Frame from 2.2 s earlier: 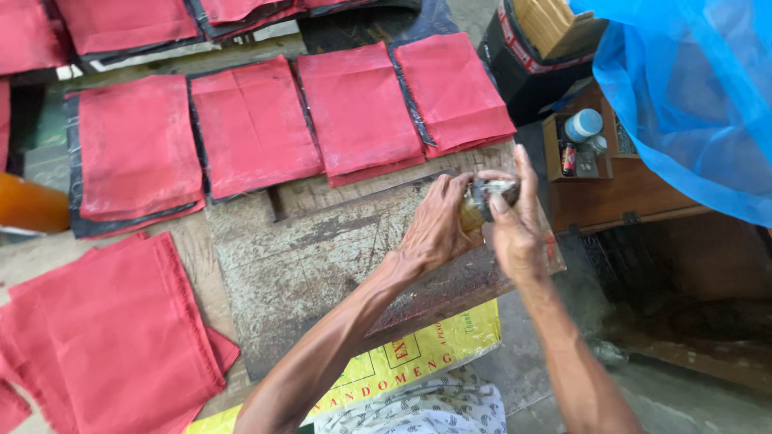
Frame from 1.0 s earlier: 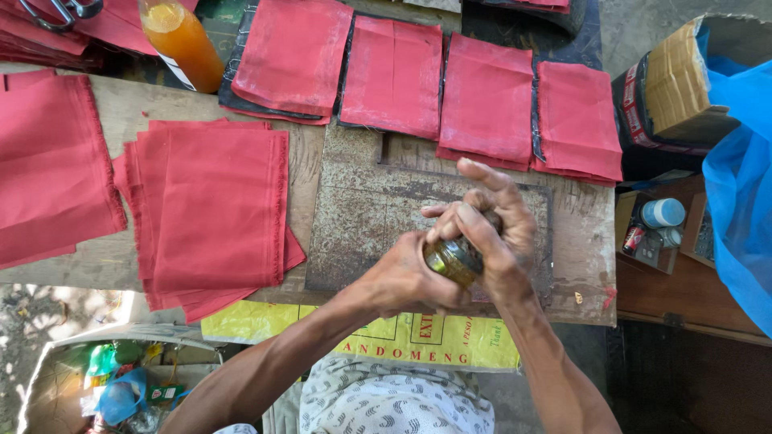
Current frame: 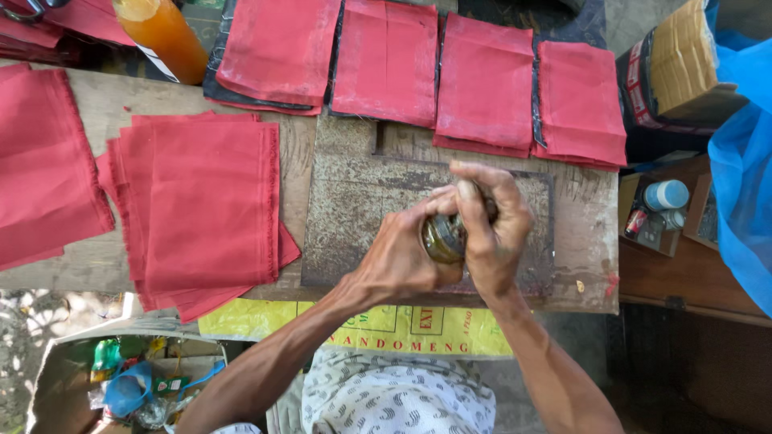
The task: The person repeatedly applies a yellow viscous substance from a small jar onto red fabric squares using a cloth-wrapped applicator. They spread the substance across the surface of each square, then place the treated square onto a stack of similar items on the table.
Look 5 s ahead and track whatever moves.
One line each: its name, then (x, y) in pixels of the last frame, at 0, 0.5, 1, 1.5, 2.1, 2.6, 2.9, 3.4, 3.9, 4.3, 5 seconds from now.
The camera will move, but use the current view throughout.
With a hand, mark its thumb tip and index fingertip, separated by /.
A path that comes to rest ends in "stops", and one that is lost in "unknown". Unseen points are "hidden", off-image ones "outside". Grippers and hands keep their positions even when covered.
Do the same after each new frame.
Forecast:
small glass jar of yellow substance with a crusted applicator top: (450, 234) (443, 220) (436, 220) (445, 216) (441, 211) (443, 218) (432, 198) (456, 192) (435, 187) (452, 207) (439, 243)
left hand: (454, 267)/(455, 217) (451, 242)/(434, 188) (447, 268)/(453, 226) (454, 258)/(448, 192) (466, 233)/(438, 188) (457, 262)/(455, 191) (456, 212)/(422, 169) (463, 223)/(437, 164) (446, 205)/(424, 156) (450, 246)/(459, 188) (434, 288)/(470, 245)
right hand: (462, 183)/(457, 162) (450, 209)/(448, 158) (459, 232)/(437, 182) (449, 236)/(432, 178) (455, 230)/(454, 185) (462, 241)/(443, 179) (441, 212)/(456, 173) (464, 219)/(472, 175) (451, 206)/(460, 172) (460, 262)/(462, 226) (472, 278)/(472, 253)

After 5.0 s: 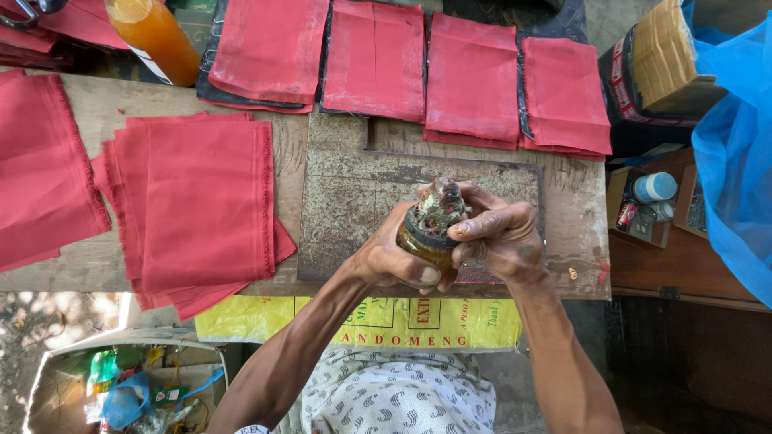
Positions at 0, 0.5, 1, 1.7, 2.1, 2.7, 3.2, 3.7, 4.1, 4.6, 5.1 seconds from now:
small glass jar of yellow substance with a crusted applicator top: (431, 230) (438, 227) (437, 235) (442, 223) (439, 229) (454, 222) (459, 261) (454, 245) (444, 242) (435, 244) (449, 215)
left hand: (427, 274)/(462, 231) (436, 258)/(431, 201) (440, 280)/(438, 234) (432, 250)/(422, 198) (434, 264)/(431, 217) (446, 263)/(431, 219) (433, 295)/(436, 258) (467, 275)/(479, 247) (431, 259)/(476, 242) (412, 256)/(465, 260) (471, 257)/(451, 200)
right hand: (465, 264)/(464, 239) (487, 226)/(468, 230) (478, 234)/(462, 240) (476, 228)/(472, 225) (472, 228)/(466, 228) (491, 228)/(478, 231) (494, 262)/(480, 269) (483, 245)/(472, 231) (484, 239)/(473, 207) (485, 257)/(490, 228) (456, 246)/(449, 208)

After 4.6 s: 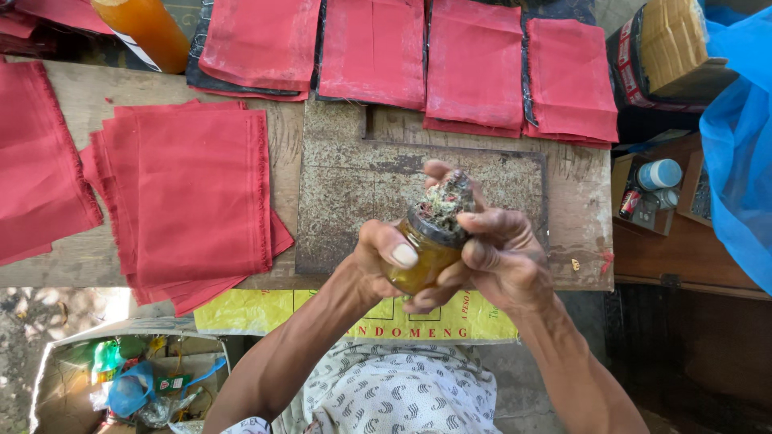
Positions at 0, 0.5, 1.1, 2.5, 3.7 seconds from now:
small glass jar of yellow substance with a crusted applicator top: (429, 240) (445, 209) (445, 197) (447, 219) (449, 220)
left hand: (406, 252)/(461, 255) (468, 251)/(446, 193) (467, 245)/(442, 178) (464, 265)/(457, 194) (465, 266)/(462, 203)
right hand: (481, 252)/(486, 222) (452, 240)/(444, 202) (472, 226)/(476, 201) (471, 244)/(469, 207) (477, 249)/(480, 229)

